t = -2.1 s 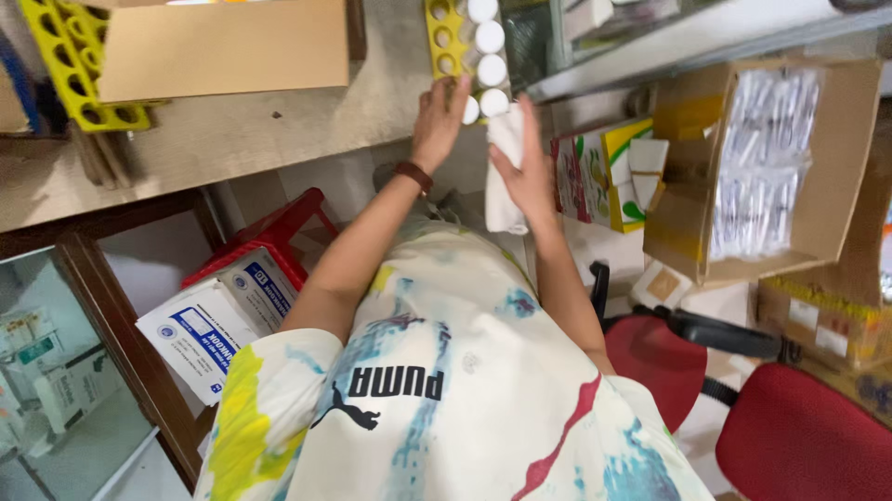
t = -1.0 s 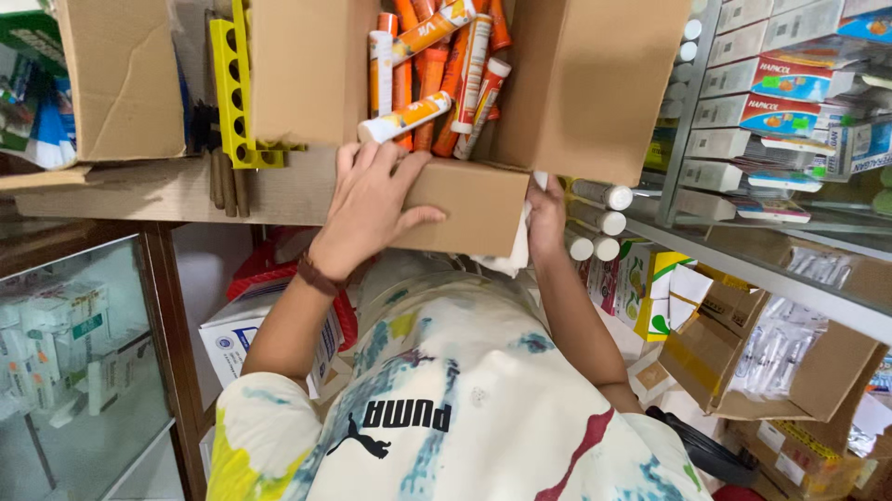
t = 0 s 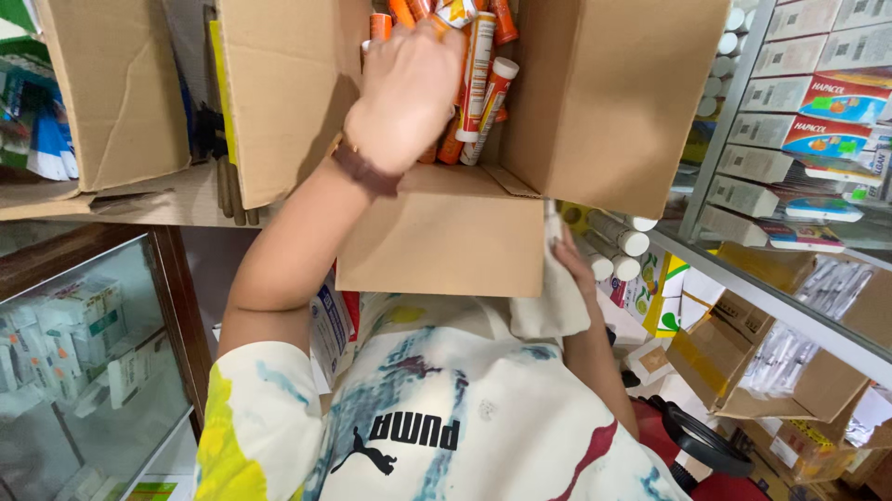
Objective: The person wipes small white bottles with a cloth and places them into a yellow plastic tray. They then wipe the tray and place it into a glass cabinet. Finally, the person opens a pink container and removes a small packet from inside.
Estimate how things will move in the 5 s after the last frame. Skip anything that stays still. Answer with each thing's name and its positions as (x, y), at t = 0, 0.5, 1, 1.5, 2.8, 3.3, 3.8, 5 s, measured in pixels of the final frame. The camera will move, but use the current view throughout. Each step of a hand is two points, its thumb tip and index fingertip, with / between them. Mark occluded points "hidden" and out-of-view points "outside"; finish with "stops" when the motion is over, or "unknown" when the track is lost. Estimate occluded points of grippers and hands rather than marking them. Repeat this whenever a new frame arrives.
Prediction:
white cloth: (555, 292) (561, 264) (589, 278) (616, 357) (624, 412) (638, 393) (630, 389) (629, 374)
orange and white tube with white cap: (427, 122) (432, 113) (559, 164) (674, 344) (619, 388) (612, 348) (591, 211) (616, 150)
left hand: (438, 61)/(440, 50) (404, 128)/(393, 116) (489, 227)/(503, 150) (603, 370)/(640, 343) (624, 355)/(637, 341) (595, 340)/(608, 317) (586, 210)/(565, 194) (634, 157)/(614, 132)
right hand: (559, 246)/(554, 217) (580, 235)/(574, 199) (625, 265)/(632, 224) (632, 361)/(661, 327) (607, 410)/(607, 388) (634, 385)/(646, 373) (654, 368)/(664, 348) (649, 354)/(661, 337)

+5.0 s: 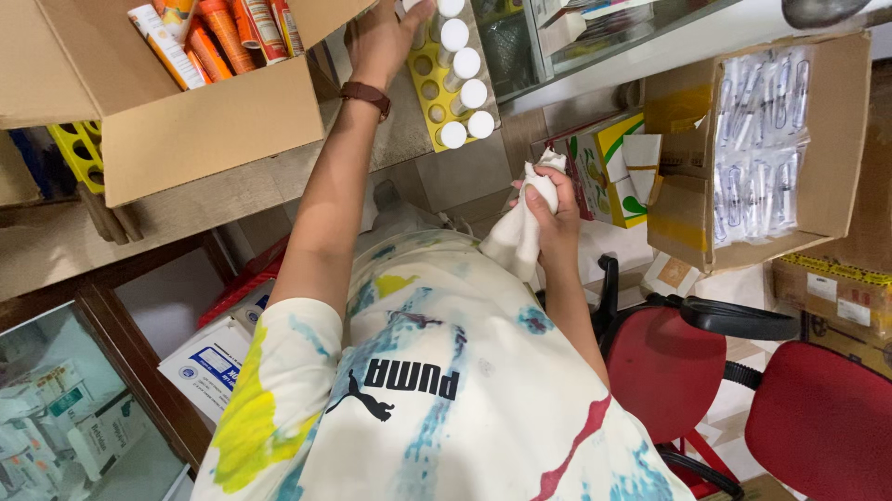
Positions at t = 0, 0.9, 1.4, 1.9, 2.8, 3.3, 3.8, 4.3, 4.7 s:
white cloth: (521, 223) (428, 187) (381, 160) (379, 160) (450, 169) (490, 193) (539, 209) (508, 204) (521, 225)
orange and white tube with white cap: (177, 17) outside outside outside (443, 103) (515, 143) (508, 170) (504, 206) (500, 204)
left hand: (429, 8)/outside (172, 28)/(158, 22) (200, 7)/(196, 4) outside (413, 153)/(381, 97) (472, 213)/(472, 172) (464, 191)/(454, 147) (497, 162)/(511, 135) (480, 154)/(492, 132)
right hand: (527, 190)/(536, 171) (416, 147)/(414, 119) (369, 114)/(368, 95) (369, 120)/(370, 101) (515, 134)/(512, 94) (479, 181)/(489, 147) (582, 168)/(587, 141) (503, 187)/(519, 142) (491, 229)/(499, 150)

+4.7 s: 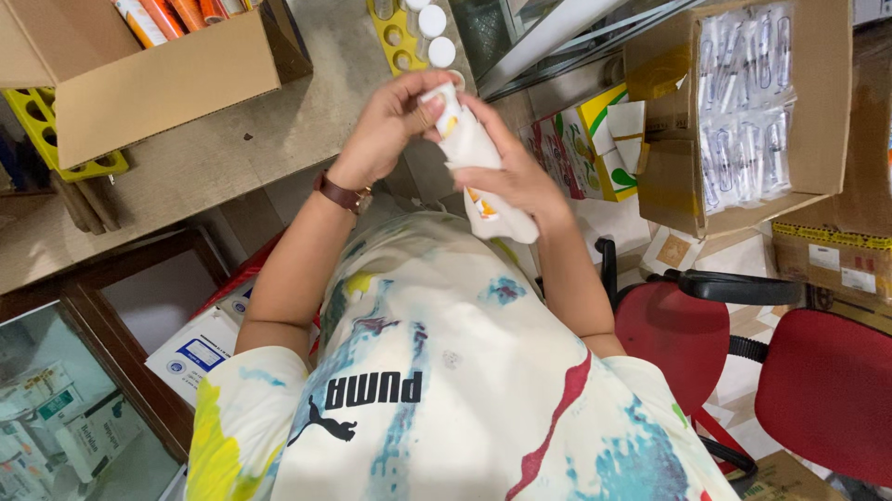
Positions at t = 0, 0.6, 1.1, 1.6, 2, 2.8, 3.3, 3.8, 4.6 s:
white cloth: (488, 174) (500, 202) (488, 193) (486, 203) (487, 200) (461, 172) (339, 118) (335, 108) (328, 103)
orange and white tube with white cap: (464, 153) (446, 114) (372, 55) (374, 7) (391, 1) (388, 14) stops
orange and white tube with white cap: (139, 24) (139, 24) (139, 24) (139, 24) (139, 24) (139, 24) (139, 24) (199, 78) (177, 58)
left hand: (441, 104)/(452, 82) (411, 85)/(413, 41) (345, 35)/(324, 0) (384, 13)/outside (404, 13)/outside (371, 50)/outside (112, 60)/(102, 53) (192, 31)/(192, 30) (214, 73)/(203, 72)
right hand: (456, 179)/(459, 98) (488, 188)/(490, 152) (469, 187)/(472, 156) (468, 196)/(475, 163) (468, 194)/(476, 160) (441, 160)/(446, 121) (318, 126)/(301, 48) (321, 132)/(297, 75) (316, 132)/(294, 78)

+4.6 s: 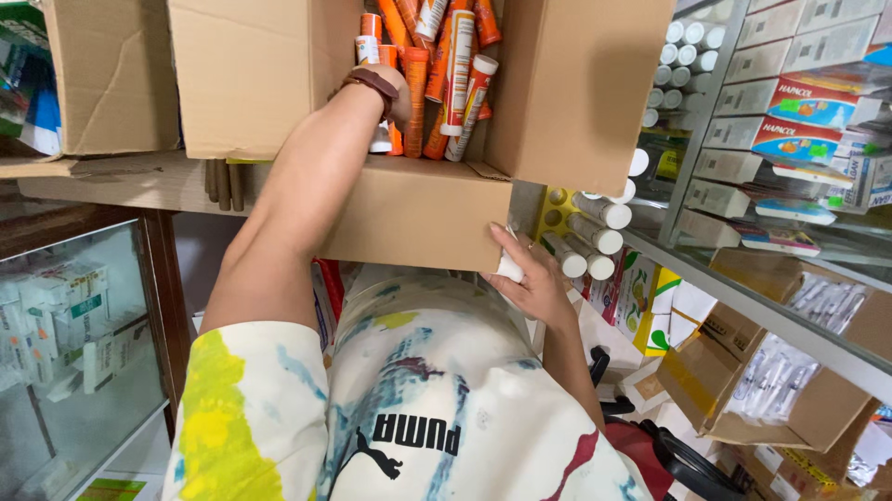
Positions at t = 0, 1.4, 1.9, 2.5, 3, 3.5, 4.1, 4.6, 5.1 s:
white cloth: (510, 262) (607, 387) (600, 416) (662, 408) (612, 384) (594, 373) (585, 379) stops
orange and white tube with white cap: (375, 100) (574, 382) (603, 375) (637, 353) (638, 370) (592, 349) (575, 229) (583, 207) (584, 211)
left hand: (399, 129)/(387, 118) (574, 368)/(598, 348) (618, 368)/(635, 334) (593, 355)/(597, 344) (598, 400)/(618, 382) (566, 389)/(584, 371) (593, 243)/(588, 215) (600, 226)/(598, 197) (599, 229)/(597, 203)
right hand: (485, 274)/(495, 229) (628, 371)/(627, 333) (597, 403)/(598, 382) (729, 412)/(728, 384) (636, 370)/(663, 358) (644, 347)/(640, 333) (615, 354)/(618, 337) (617, 353)/(620, 337) (618, 347)/(620, 330)

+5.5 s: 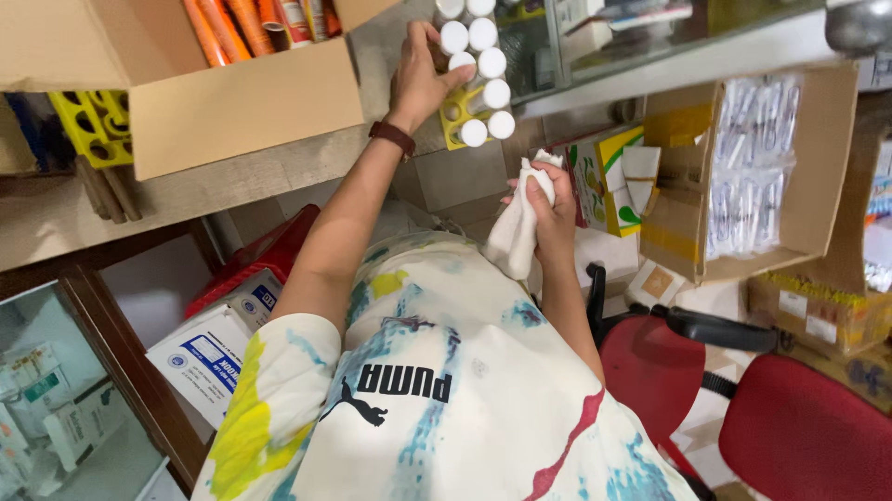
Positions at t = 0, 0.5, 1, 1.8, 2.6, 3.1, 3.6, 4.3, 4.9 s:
white cloth: (520, 220) (451, 162) (394, 122) (408, 131) (427, 173) (434, 147) (465, 180) (539, 230) (541, 144)
yellow plastic tray with holes: (463, 95) (463, 95) (463, 95) (463, 95) (463, 95) (465, 90) (498, 145) (584, 205) (582, 107)
open cardboard box of orange tubes: (240, 70) (240, 70) (241, 5) (248, 93) stops
orange and white tube with white cap: hidden hidden hidden hidden hidden (436, 31) (453, 85) (548, 159) (595, 34)
orange and white tube with white cap: (453, 39) (453, 39) hidden hidden hidden hidden (452, 116) (537, 189) (577, 48)
orange and white tube with white cap: (461, 68) (463, 74) (463, 74) (463, 74) (463, 74) (448, 67) (481, 146) (574, 213) (580, 90)
left hand: (468, 68)/(433, 41) (312, 138)/(300, 116) (273, 107)/(241, 52) (342, 157)/(351, 124) (439, 182)/(431, 166) (445, 159)/(440, 145) (469, 189)/(467, 173) (543, 239)/(545, 226) (545, 159)/(546, 136)
right hand: (531, 181)/(533, 166) (451, 114)/(449, 93) (385, 56)/(388, 45) (410, 106)/(417, 78) (501, 173)/(496, 163) (486, 129)/(471, 141) (516, 180)/(499, 174) (577, 236)/(565, 223) (577, 141)/(573, 130)

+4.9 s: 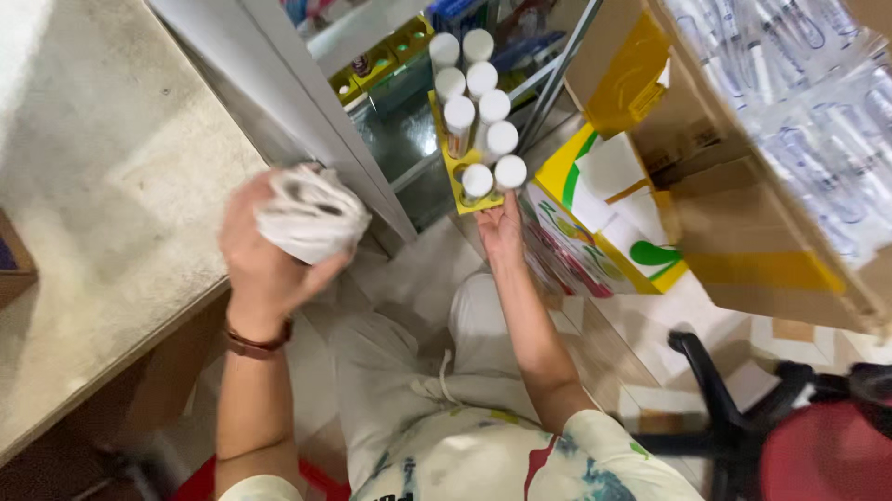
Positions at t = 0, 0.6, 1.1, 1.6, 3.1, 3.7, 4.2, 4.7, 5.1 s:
white cloth: (312, 216) (316, 169) (314, 170) (312, 173) (310, 172) (339, 156) (182, 217) outside outside
yellow plastic tray with holes: (467, 139) (472, 117) (471, 126) (478, 83) (440, 8) hidden hidden hidden hidden
orange and white tube with white cap: (445, 53) (453, 19) hidden hidden hidden hidden hidden hidden hidden
orange and white tube with white cap: (450, 86) (456, 41) (454, 51) hidden hidden hidden hidden hidden hidden
orange and white tube with white cap: (459, 122) (461, 81) (461, 92) hidden hidden hidden hidden hidden hidden
left hand: (347, 237)/(309, 197) (350, 204)/(321, 163) (353, 204)/(324, 166) (351, 203)/(322, 168) (345, 209)/(316, 162) (340, 204)/(280, 153) (219, 286)/(175, 213) outside outside
right hand: (508, 187)/(499, 177) (506, 141)/(490, 130) (455, 174)/(505, 153) (466, 120)/(516, 98) (435, 44)/(446, 7) (402, 226)/(413, 194) (270, 274)/(279, 195) outside/(68, 480) outside

